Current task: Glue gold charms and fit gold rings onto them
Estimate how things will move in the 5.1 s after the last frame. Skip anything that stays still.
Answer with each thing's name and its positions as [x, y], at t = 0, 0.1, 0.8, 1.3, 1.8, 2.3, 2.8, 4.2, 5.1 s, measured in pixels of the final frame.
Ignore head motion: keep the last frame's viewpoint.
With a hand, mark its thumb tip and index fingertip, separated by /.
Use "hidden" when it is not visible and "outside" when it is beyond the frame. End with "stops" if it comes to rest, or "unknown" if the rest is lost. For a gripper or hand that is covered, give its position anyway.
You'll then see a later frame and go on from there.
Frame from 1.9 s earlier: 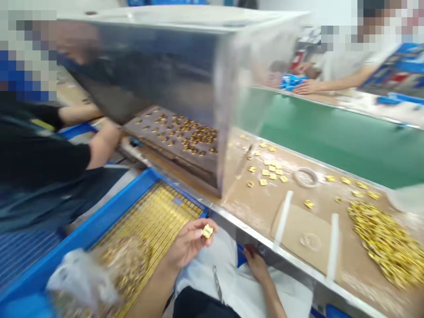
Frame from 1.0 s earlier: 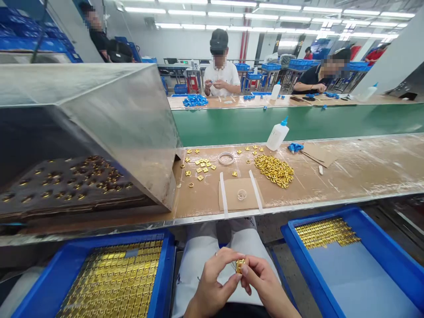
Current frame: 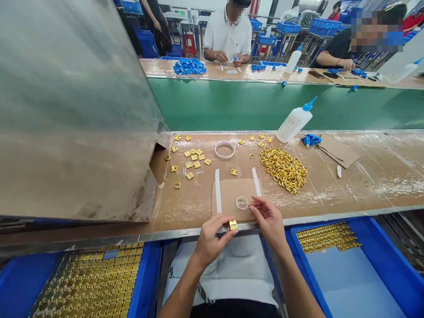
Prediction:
square gold charm: [233, 225] [238, 226] [235, 220] [234, 214] stops
thin glue applicator stick: [249, 204] [250, 203] [247, 200] [248, 198] [251, 202] [246, 215] stops
left hand: [237, 230]/[237, 223] [242, 229]/[240, 221] [239, 223]/[238, 219] [236, 216]/[237, 213] [239, 217]/[239, 214] stops
right hand: [252, 205]/[250, 198] [250, 202]/[248, 199] [248, 198]/[243, 202] [251, 198]/[247, 201] [258, 201]/[253, 203] [254, 212]/[250, 214] [251, 214]/[247, 215] [249, 216]/[245, 216] [247, 216]/[247, 217]

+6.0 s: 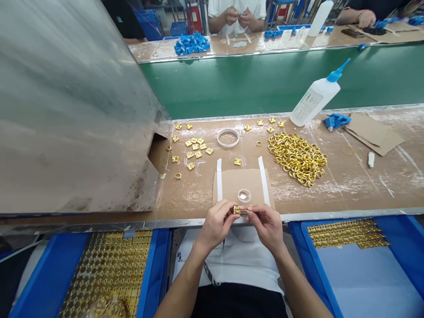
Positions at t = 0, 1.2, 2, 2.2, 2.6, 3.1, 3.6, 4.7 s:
thin glue applicator stick: [245, 210] [255, 200] [248, 194] [248, 194] [251, 193] [254, 196] [246, 207] [245, 207]
right hand: [248, 211]/[245, 212] [263, 201]/[261, 202] [250, 194]/[247, 195] [250, 194]/[247, 195] [256, 193]/[252, 194] [263, 195]/[259, 197] [251, 206]/[248, 206] [250, 207]/[245, 207]

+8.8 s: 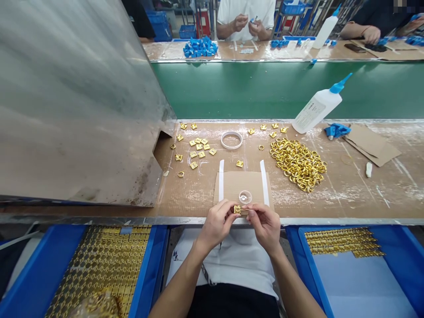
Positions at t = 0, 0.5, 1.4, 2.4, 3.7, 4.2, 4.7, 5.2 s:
thin glue applicator stick: [245, 209] [251, 197] [254, 195] [246, 210] stops
right hand: [250, 210]/[247, 209] [255, 197]/[251, 199] [259, 196]/[256, 197] [251, 211]/[249, 210] stops

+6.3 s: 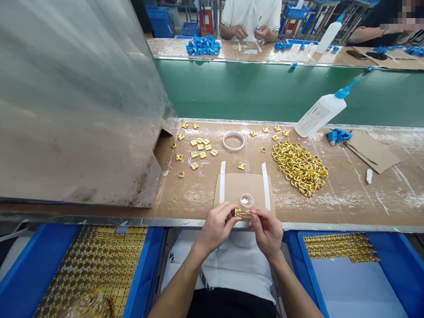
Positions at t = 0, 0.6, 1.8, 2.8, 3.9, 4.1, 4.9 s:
thin glue applicator stick: [246, 214] [247, 213] [246, 213] [251, 200] [248, 211] stops
right hand: [253, 215]/[250, 214] [253, 215]/[250, 214] [251, 215]/[247, 214] [255, 201]/[250, 202] [255, 213]/[250, 212] stops

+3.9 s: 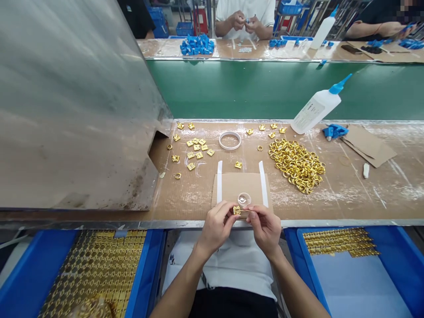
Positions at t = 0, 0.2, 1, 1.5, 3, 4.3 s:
square gold charm: [237, 210] [237, 210] [236, 210] [237, 210] outside [200, 243]
left hand: [238, 213]/[240, 209] [238, 213]/[240, 208] [238, 213]/[240, 209] [238, 213]/[240, 209] outside [189, 244]/[203, 235]
right hand: [252, 212]/[247, 211] [250, 212]/[246, 211] [250, 212]/[245, 210] [250, 212]/[246, 210] outside [205, 254]/[206, 260]

